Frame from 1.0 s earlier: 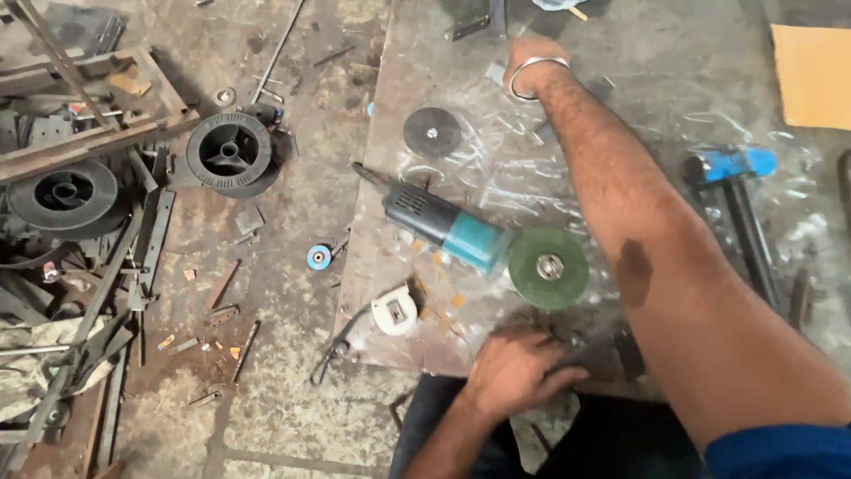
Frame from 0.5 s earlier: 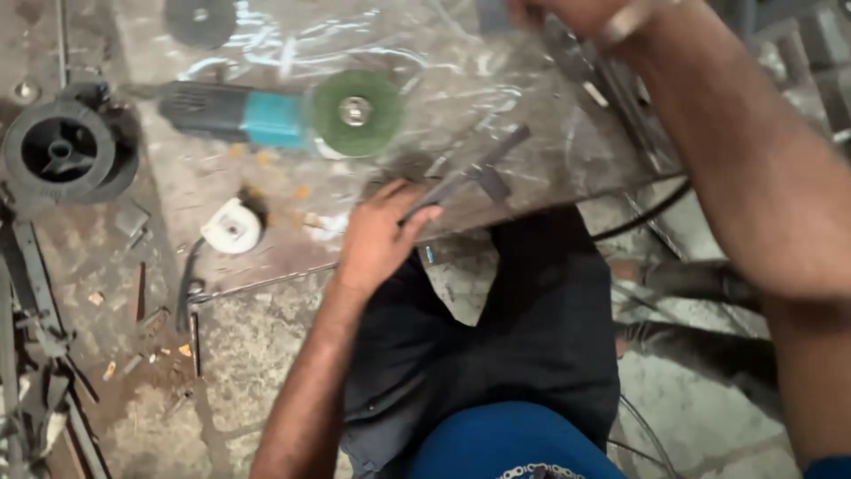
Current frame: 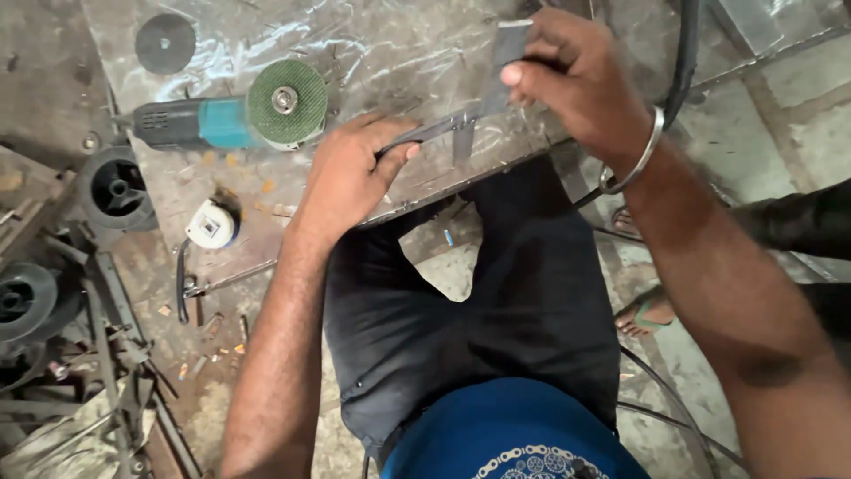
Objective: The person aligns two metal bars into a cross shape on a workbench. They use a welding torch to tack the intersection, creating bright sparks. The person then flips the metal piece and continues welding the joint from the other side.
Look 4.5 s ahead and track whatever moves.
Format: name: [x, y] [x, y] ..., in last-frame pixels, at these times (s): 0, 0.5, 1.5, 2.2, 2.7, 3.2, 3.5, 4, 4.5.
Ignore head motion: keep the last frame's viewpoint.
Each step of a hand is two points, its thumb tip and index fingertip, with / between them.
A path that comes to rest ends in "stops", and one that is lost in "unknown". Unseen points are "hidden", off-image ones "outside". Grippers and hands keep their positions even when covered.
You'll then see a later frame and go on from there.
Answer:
T-shaped welded metal piece: [449, 128] [456, 135] [450, 133] [443, 146] [452, 180] [460, 185] stops
short flat metal bar: [505, 64] [480, 87] [458, 95] [478, 107] [496, 206] [494, 220] stops
left hand: [414, 152]/[417, 130] [417, 155]/[419, 133] [422, 149]/[417, 132] [430, 160]/[423, 143] [440, 202]/[432, 177] [444, 209]/[435, 173] stops
right hand: [509, 72]/[508, 58] [490, 93]/[490, 78] [466, 100]/[469, 71] [474, 130]/[481, 108] [504, 200]/[502, 196] [520, 220]/[502, 214] [517, 218]/[503, 214] [523, 219]/[503, 212] [516, 215]/[501, 211]

